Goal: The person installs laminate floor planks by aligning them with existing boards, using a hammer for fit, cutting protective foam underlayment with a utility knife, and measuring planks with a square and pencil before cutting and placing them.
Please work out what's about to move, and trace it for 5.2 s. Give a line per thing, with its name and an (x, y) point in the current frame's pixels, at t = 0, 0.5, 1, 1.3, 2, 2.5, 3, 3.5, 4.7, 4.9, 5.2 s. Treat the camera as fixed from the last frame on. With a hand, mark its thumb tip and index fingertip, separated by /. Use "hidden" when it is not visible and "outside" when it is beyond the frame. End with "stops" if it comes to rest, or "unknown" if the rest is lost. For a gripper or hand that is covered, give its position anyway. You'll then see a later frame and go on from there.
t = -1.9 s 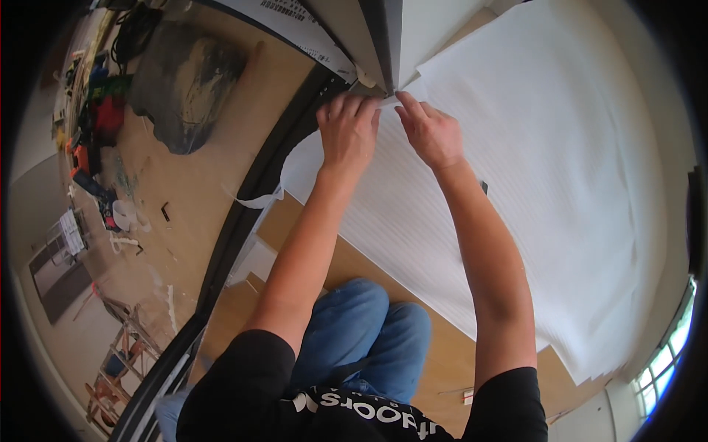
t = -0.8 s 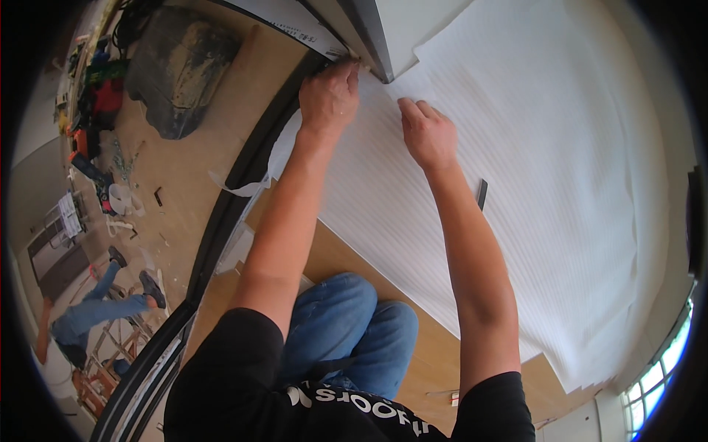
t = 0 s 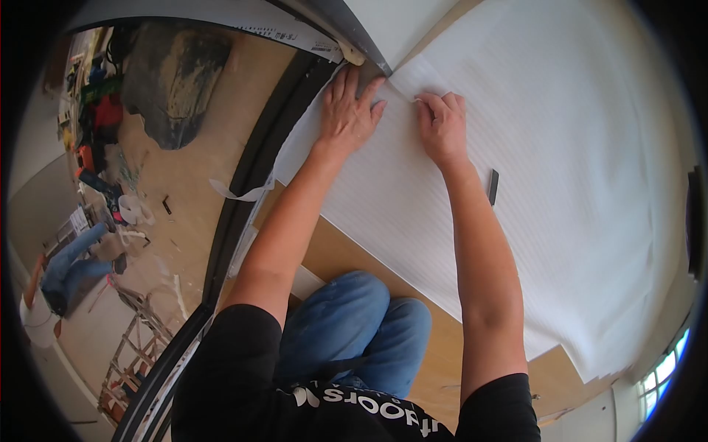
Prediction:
blue utility knife: (492, 196) (490, 218) (421, 220) (367, 143) (348, 133) (346, 114) (333, 128) (310, 155) (274, 199) stops
white foam underlayment sheet: (531, 182) (421, 207) stops
left hand: (383, 104)/(382, 76) (377, 113)/(371, 78) (324, 84)/(342, 75) (328, 78)/(346, 70) (328, 86)/(362, 70) (321, 87)/(361, 70) (324, 85)/(357, 71) (321, 86)/(357, 71) (324, 84)/(360, 68) stops
right hand: (424, 105)/(420, 96) (482, 229)/(508, 219) (401, 231)/(413, 222) (336, 143)/(342, 134) (322, 120)/(330, 119) (311, 118)/(324, 121) (305, 133)/(315, 138) (285, 169)/(299, 171) (258, 215)/(267, 216) stops

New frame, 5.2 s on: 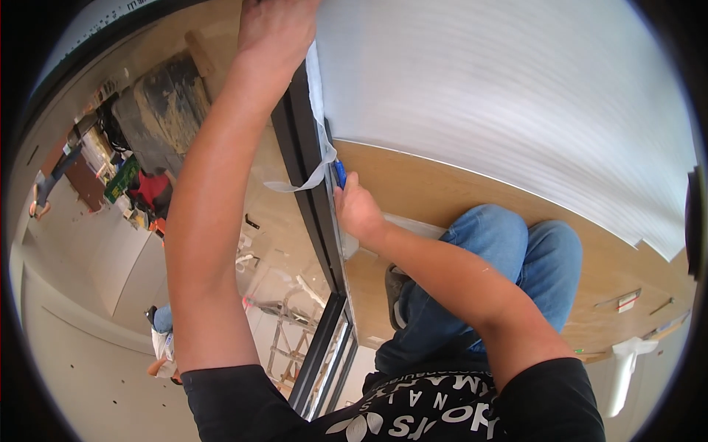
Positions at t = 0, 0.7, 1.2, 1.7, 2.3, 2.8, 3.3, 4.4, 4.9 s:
blue utility knife: (338, 169) (332, 169) (332, 176) (355, 205) (483, 90) (479, 92) (483, 93) (485, 90) (491, 75)
narrow white foam strip: (317, 110) (317, 110) (317, 110) (317, 110) (313, 44) (185, 93) hidden hidden hidden
left hand: (299, 7)/outside (334, 93)/(323, 35) (338, 95)/(325, 33) (338, 89)/(326, 29) (267, 23)/(259, 20) (114, 131)/(112, 112) (365, 19)/outside (418, 97)/(410, 58) (411, 81)/(408, 48)
right hand: (336, 189)/(347, 187) (337, 187)/(350, 185) (338, 193)/(348, 194) (364, 228)/(369, 225) (514, 76)/(511, 44) (519, 76)/(509, 43) (521, 78)/(510, 45) (522, 70)/(513, 43) (537, 71)/(541, 63)

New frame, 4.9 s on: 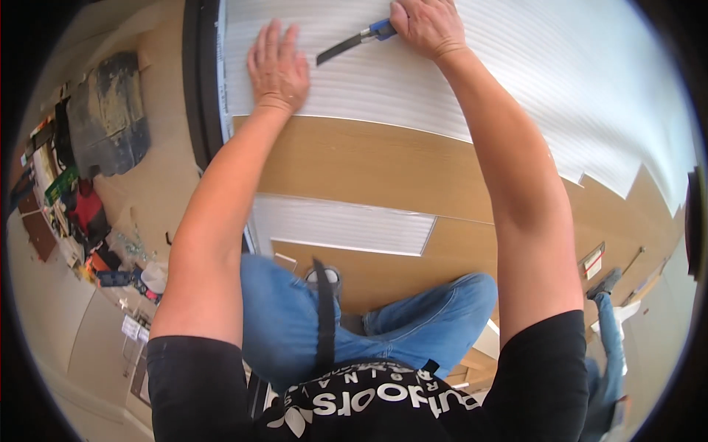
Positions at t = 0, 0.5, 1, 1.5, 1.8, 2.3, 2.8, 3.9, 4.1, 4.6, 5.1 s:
blue utility knife: (368, 33) (526, 255) (520, 256) hidden hidden hidden hidden (497, 308) stops
small laminate offcut: (283, 265) (283, 265) (283, 265) (283, 265) (283, 265) (283, 265) (288, 258) (549, 254) (565, 271) (568, 290) (568, 290)
left hand: (302, 53)/(296, 24) (273, 57)/(271, 30) (283, 283)/(277, 271) (297, 268)/(277, 259) (296, 267)/(271, 257) (247, 276)/(235, 268) (300, 257)/(278, 246) (298, 301)/(284, 288) (287, 299)/(274, 285) (270, 273)/(261, 254) (243, 271)/(236, 243)
right hand: (398, 7)/(403, 3) (524, 257)/(520, 252) (522, 265)/(521, 263) (499, 287)/(508, 279) (501, 290)/(508, 283) (500, 285)/(508, 278) (494, 289)/(500, 283) (542, 242)/(538, 235) (545, 249)/(537, 234) (473, 330)/(476, 327) (430, 317)/(460, 309)

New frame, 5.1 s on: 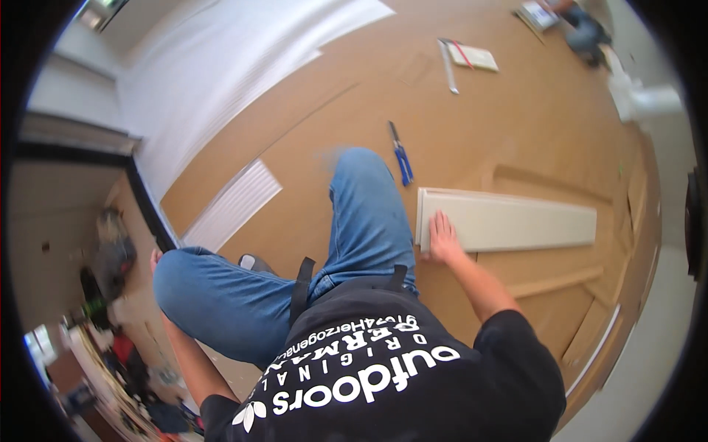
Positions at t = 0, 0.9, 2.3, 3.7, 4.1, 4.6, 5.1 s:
blue utility knife: (400, 157) (400, 157) (400, 157) (415, 162) (441, 162) (474, 169) (474, 169)
long laminate plank: (509, 222) (525, 222) (468, 25) (314, 153) (303, 154) (317, 159) (302, 174)
red pencil: (464, 55) (464, 55) (464, 55) (464, 55) (464, 55) (464, 55) (419, 74)
left hand: (178, 265)/(174, 254) (257, 190)/(254, 130) (176, 282)/(172, 271) (168, 269)/(173, 261) (166, 276)/(169, 268) (171, 303)/(181, 295) (170, 319)/(185, 302)
right hand: (425, 255)/(435, 217) (460, 229)/(460, 208) unknown

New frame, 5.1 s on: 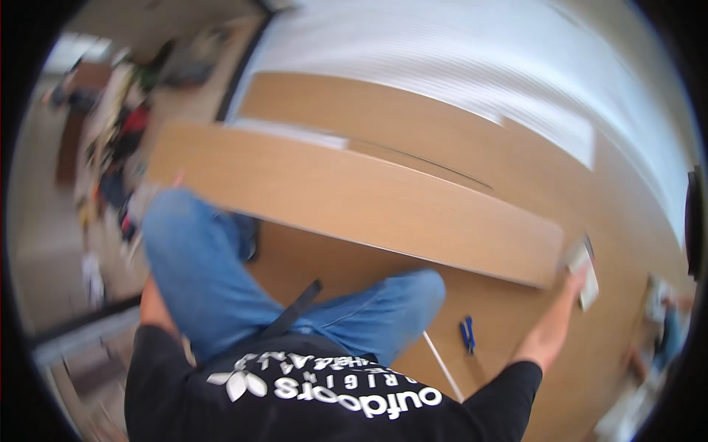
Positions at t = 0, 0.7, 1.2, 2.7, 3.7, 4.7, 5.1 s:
long laminate plank: (365, 201) (339, 182) (386, 190) (377, 210) (371, 216) (362, 234) (374, 223)
red pencil: (533, 241) (420, 186) (353, 189) (340, 229) (324, 201) (258, 183) (244, 153)
left hand: (181, 174)/(202, 175) (230, 187)/(252, 190) (272, 199)/(285, 203) (255, 205)/(249, 186) (257, 205)/(248, 183) (255, 207)/(246, 186) (255, 209)/(248, 189)
right hand: (578, 259)/(577, 261) (433, 159)/(429, 158) (368, 184)/(381, 181) (360, 217)/(372, 205) (345, 190)/(350, 175) (272, 169)/(272, 160) (248, 156)/(253, 155)

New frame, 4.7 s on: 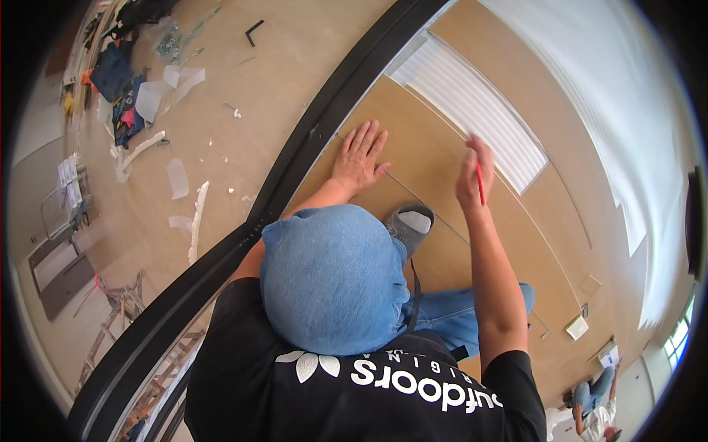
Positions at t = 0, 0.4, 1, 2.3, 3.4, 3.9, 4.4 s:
long laminate plank: (470, 221) (487, 216) stops
red pencil: (480, 182) (437, 107) (431, 110) (487, 206) (503, 345) (493, 325) (485, 314)
left hand: (387, 164)/(385, 131) (388, 168)/(384, 136) (388, 169)/(384, 137) (374, 150)/(374, 121) (365, 134)/(370, 104) (378, 160)/(378, 138) (359, 147)/(361, 125)
right hand: (472, 151)/(471, 136) (413, 96)/(417, 96) (413, 97)/(414, 94) (490, 201)/(500, 188) (507, 333)/(516, 334) (485, 319)/(500, 323) (491, 309)/(495, 312)

